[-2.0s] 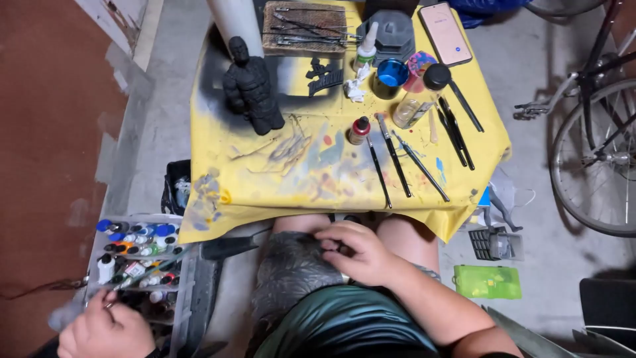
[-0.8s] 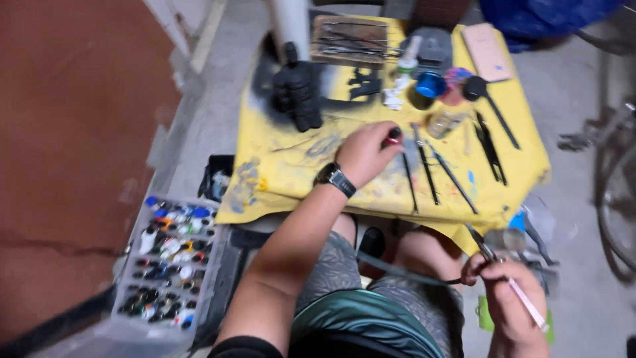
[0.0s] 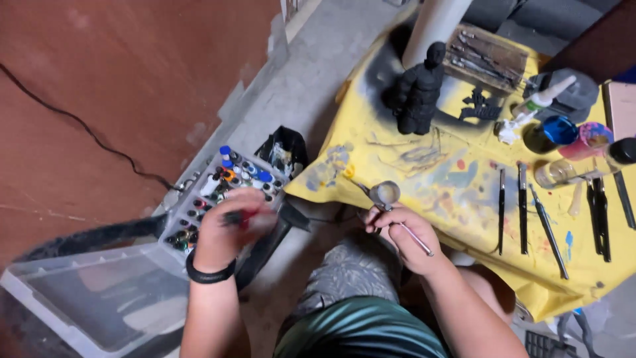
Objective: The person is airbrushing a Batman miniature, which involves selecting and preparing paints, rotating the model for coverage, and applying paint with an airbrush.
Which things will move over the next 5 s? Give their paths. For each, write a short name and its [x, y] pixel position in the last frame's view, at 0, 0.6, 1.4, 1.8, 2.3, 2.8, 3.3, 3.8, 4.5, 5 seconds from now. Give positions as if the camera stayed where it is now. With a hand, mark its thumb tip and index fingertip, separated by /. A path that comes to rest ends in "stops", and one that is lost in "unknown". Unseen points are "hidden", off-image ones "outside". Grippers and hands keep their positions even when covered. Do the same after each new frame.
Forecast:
silver airbrush with paint cup: [392, 214] [360, 210] [350, 202] [329, 213] [331, 227] [332, 220] [325, 219] [330, 222] [337, 249] [333, 246]
red paint bottle: [246, 217] [242, 221] [279, 208] [305, 225] [306, 245] [305, 239] [301, 240] [305, 240] [273, 235] [279, 253]
black paint bottle cap: [232, 218] [230, 220] [276, 204] [315, 217] [322, 237] [319, 231] [315, 233] [298, 235] [266, 239] [274, 260]
left hand: [273, 223]/[263, 204] [266, 228]/[259, 208] [290, 215]/[289, 196] [313, 224]/[311, 207] [321, 252]/[313, 229] [319, 248]/[310, 224] [316, 247]/[309, 225] [319, 245]/[308, 225] [283, 246]/[292, 224] [291, 247]/[295, 253]
right hand: [393, 227]/[374, 226] [348, 219]/[337, 215] [341, 209]/[331, 209] [312, 219]/[318, 216] [318, 241]/[320, 234] [318, 232]/[322, 227] [312, 235]/[320, 229] [315, 234]/[324, 230] [331, 264]/[329, 261] [329, 262]/[328, 258]

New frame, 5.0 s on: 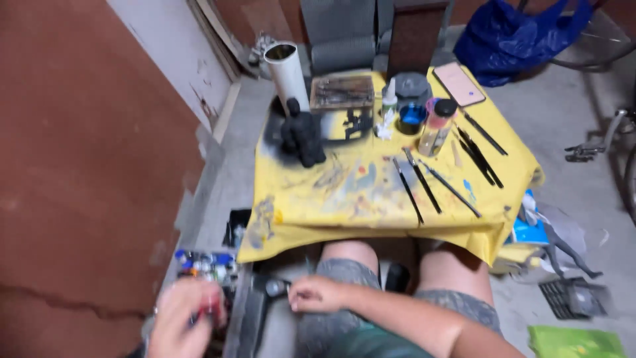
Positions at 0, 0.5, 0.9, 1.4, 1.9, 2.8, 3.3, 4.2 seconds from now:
silver airbrush with paint cup: [290, 291] [289, 284] [290, 304] [294, 288] [288, 273] [291, 287] stops
red paint bottle: [208, 311] [200, 345] [208, 315] [218, 324] [196, 346] [199, 346] [234, 302] [235, 296]
black paint bottle cap: [196, 316] hidden hidden hidden hidden hidden [217, 310] [231, 297]
left hand: [213, 300]/[220, 304] [218, 328]/[206, 328] [220, 326]/[214, 305] [223, 331]/[222, 310] outside/[188, 340] [173, 355]/[193, 336] [236, 312]/[237, 300] [249, 305]/[244, 283]
right hand: [293, 308]/[291, 305] [293, 301]/[293, 300] [294, 319]/[294, 320] [294, 305]/[292, 300] [291, 290]/[291, 290] [294, 303]/[294, 299] stops

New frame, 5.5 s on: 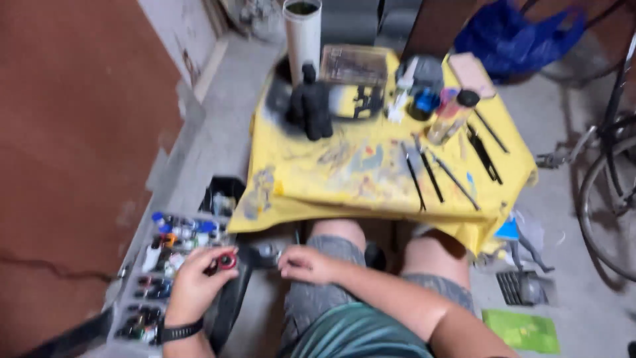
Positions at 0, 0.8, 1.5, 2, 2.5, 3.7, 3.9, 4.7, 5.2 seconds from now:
silver airbrush with paint cup: [280, 258] [280, 265] [281, 261] [279, 256] [282, 260] [263, 258] [265, 258] [271, 250] [271, 249]
red paint bottle: [226, 262] [232, 286] [215, 261] [205, 294] [224, 268] [254, 279] [256, 280] stops
black paint bottle cap: [225, 261] [214, 290] [205, 266] [175, 294] [211, 272] [262, 268] [266, 270] [270, 270] [272, 265]
left hand: [236, 273]/[233, 249] [233, 302]/[242, 273] [226, 273]/[221, 249] [204, 310]/[202, 276] [231, 279]/[231, 260] [266, 281]/[258, 267] [264, 283]/[256, 266] [269, 283]/[266, 265] [269, 281]/[266, 267]
right hand: [283, 274]/[279, 269] [283, 281]/[282, 278] [284, 278]/[281, 273] [281, 272]/[279, 269] [283, 275]/[282, 272] [261, 273]/[272, 275] [263, 272]/[268, 273] [264, 267]/[279, 269] [269, 273]/[269, 264]

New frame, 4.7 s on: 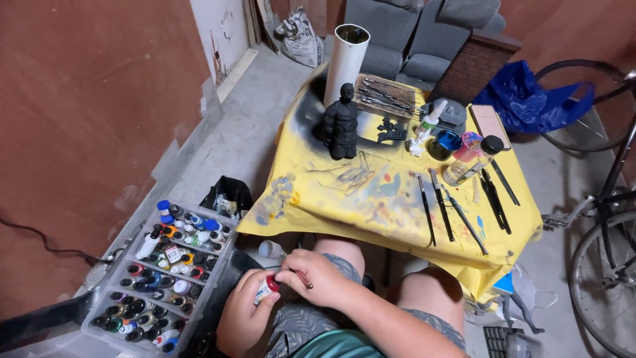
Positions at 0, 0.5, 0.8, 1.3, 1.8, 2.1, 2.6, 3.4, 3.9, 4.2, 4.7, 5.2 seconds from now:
silver airbrush with paint cup: [286, 260] [284, 259] [289, 259] [288, 260] [304, 259] [307, 271] [308, 273] stops
red paint bottle: [265, 288] [266, 286] [265, 287] [266, 288] [259, 281] [258, 261] [276, 254] [282, 251] stops
black paint bottle cap: [279, 279] [282, 275] [283, 274] [282, 276] [297, 270] [299, 282] stops
left hand: [275, 293]/[275, 274] [275, 291]/[275, 276] [275, 292]/[275, 276] [274, 292]/[273, 276] [261, 287]/[266, 268] [266, 267]/[262, 247] [274, 253]/[278, 240] [273, 245]/[281, 241] [273, 247]/[283, 242] stops
right hand: [277, 275]/[289, 280] [278, 283]/[278, 273] [276, 285]/[278, 269] [278, 287]/[275, 271] [297, 276]/[291, 265] [297, 287]/[292, 275] stops

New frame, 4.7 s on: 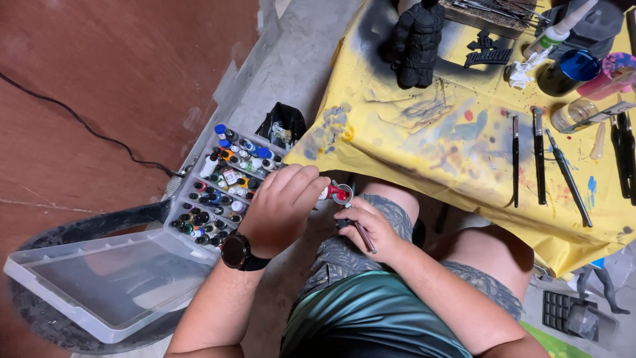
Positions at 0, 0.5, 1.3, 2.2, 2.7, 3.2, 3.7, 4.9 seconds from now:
silver airbrush with paint cup: [353, 217] [353, 216] [360, 208] [350, 211] [344, 216] [346, 222] [345, 222] [409, 222]
red paint bottle: [326, 192] [325, 193] [313, 214] [324, 239] [317, 238] [318, 243] [316, 243] [364, 256]
black paint bottle cap: [343, 223] [344, 225] [349, 216] [340, 228] [337, 229] [338, 233] [338, 233] [367, 254]
left hand: [314, 186]/[326, 183] [312, 189]/[326, 184] [319, 220]/[318, 202] [327, 240]/[336, 233] [328, 241]/[328, 224] [330, 251]/[322, 228] [328, 248]/[320, 228] [372, 265]/[374, 252]
right hand: [339, 227]/[335, 215] [341, 228]/[336, 216] [347, 222]/[345, 208] [342, 233]/[337, 218] [332, 232]/[334, 224] [336, 240]/[331, 228] [333, 239]/[329, 227] [402, 232]/[392, 226]

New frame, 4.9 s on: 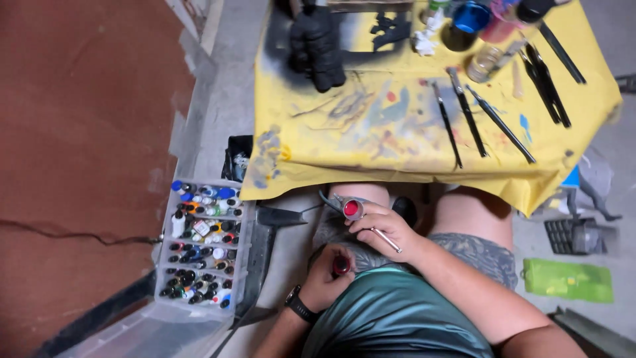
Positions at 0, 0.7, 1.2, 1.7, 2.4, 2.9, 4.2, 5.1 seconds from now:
silver airbrush with paint cup: [365, 222] [391, 220] [386, 218] [387, 220] [384, 219] [374, 227] [388, 220] [439, 177]
red paint bottle: [340, 266] [345, 254] [341, 249] [333, 243] [200, 221] hidden hidden hidden
black paint bottle cap: [342, 264] [346, 250] [342, 245] [334, 238] [198, 217] hidden hidden hidden
left hand: [351, 272]/[348, 260] [353, 259]/[353, 251] [353, 253]/[349, 247] [345, 238]/[342, 233] [209, 215]/[193, 215] [232, 209]/[221, 207] [356, 247]/[357, 243] [349, 244]/[355, 243]
right hand: [360, 234]/[351, 231] [385, 233]/[377, 232] [379, 231]/[374, 228] [377, 230]/[372, 226] [375, 229]/[370, 224] [365, 241]/[360, 233] [375, 228]/[378, 216] [429, 179]/[439, 167]

